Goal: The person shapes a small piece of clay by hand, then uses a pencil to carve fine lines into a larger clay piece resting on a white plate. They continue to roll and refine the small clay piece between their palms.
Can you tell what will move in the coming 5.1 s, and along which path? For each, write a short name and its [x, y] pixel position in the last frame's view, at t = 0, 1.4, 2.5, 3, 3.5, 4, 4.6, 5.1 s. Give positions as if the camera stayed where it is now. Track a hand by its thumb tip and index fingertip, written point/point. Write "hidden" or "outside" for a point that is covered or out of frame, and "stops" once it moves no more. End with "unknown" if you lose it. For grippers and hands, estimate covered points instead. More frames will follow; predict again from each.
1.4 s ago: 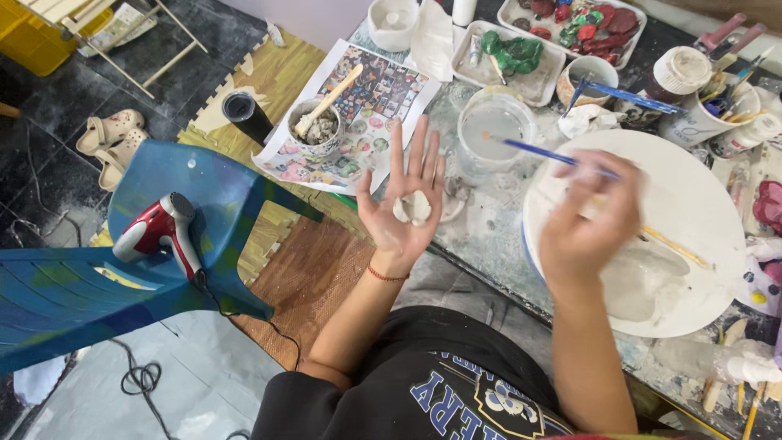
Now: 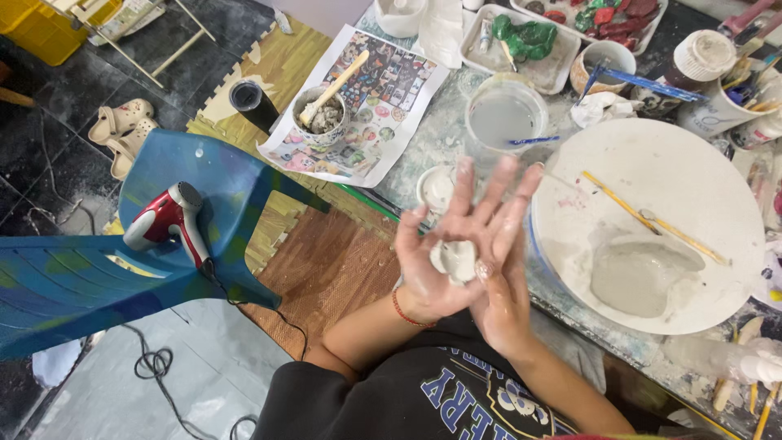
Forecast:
small lump of grey clay: [455, 260] [497, 261] [510, 277] [511, 277] [505, 276] [515, 293] [611, 250] [668, 205]
left hand: [419, 212]/[468, 167] [485, 201]/[519, 179] [467, 215]/[539, 186] [500, 218]/[544, 177] [479, 216]/[555, 177] [554, 266]/[570, 178] [662, 184]/[750, 177] [718, 87]/outside
right hand: [487, 262]/[491, 209] [483, 281]/[495, 223] [497, 288]/[516, 240] [506, 282]/[509, 242] [504, 283]/[494, 244] [515, 289]/[514, 247] [597, 272]/[587, 221] [638, 223]/[630, 186]

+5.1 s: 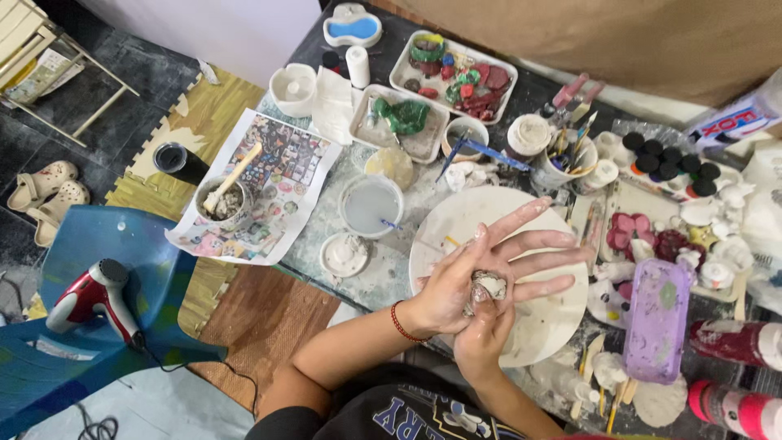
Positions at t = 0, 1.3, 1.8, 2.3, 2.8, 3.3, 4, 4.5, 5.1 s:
small lump of grey clay: [489, 287] [541, 221] [582, 200] [601, 218] [590, 227] [596, 212] [575, 210] [578, 206] [566, 186]
left hand: [479, 225]/[543, 202] [554, 178]/[640, 101] [550, 161]/[589, 64] [601, 226]/[582, 226] [575, 207]/[572, 220] [577, 209]/[578, 184] [570, 211]/[585, 183] [560, 193]/[571, 197] [575, 208]/[578, 152]
right hand: [484, 293]/[482, 260] [534, 223]/[613, 169] [564, 203]/[602, 191] [637, 212]/[635, 202] [584, 220]/[582, 213] [633, 271]/[645, 163] [627, 278]/[594, 160] [587, 215]/[565, 174] [602, 272]/[636, 146]

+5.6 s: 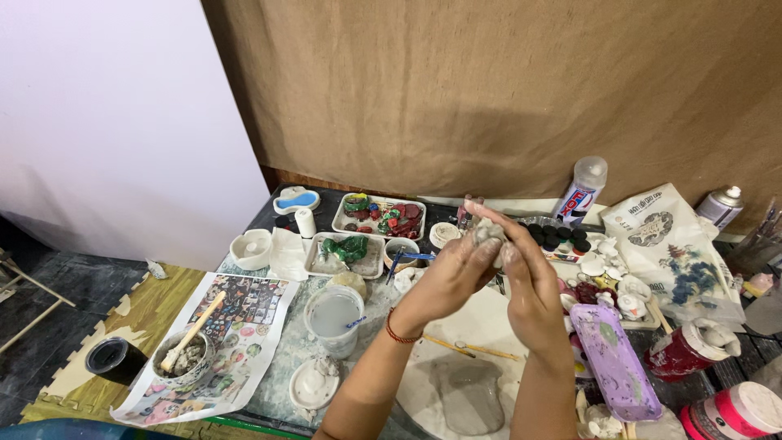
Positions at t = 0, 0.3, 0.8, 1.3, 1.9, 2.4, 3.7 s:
small lump of grey clay: [490, 236] [473, 250] [490, 251] [506, 252] hidden hidden hidden
left hand: [490, 245]/[499, 252] [464, 223]/[486, 260] [496, 248]/[517, 239] [501, 247]/[514, 260] [444, 209]/[489, 184] [387, 210]/[448, 163] [375, 224]/[431, 165]
right hand: [505, 247]/[482, 212] [488, 253]/[473, 222] [526, 248]/[485, 215] [556, 240]/[519, 201] [415, 240]/[437, 178] [434, 195]/[464, 139] [482, 234]/[549, 194]

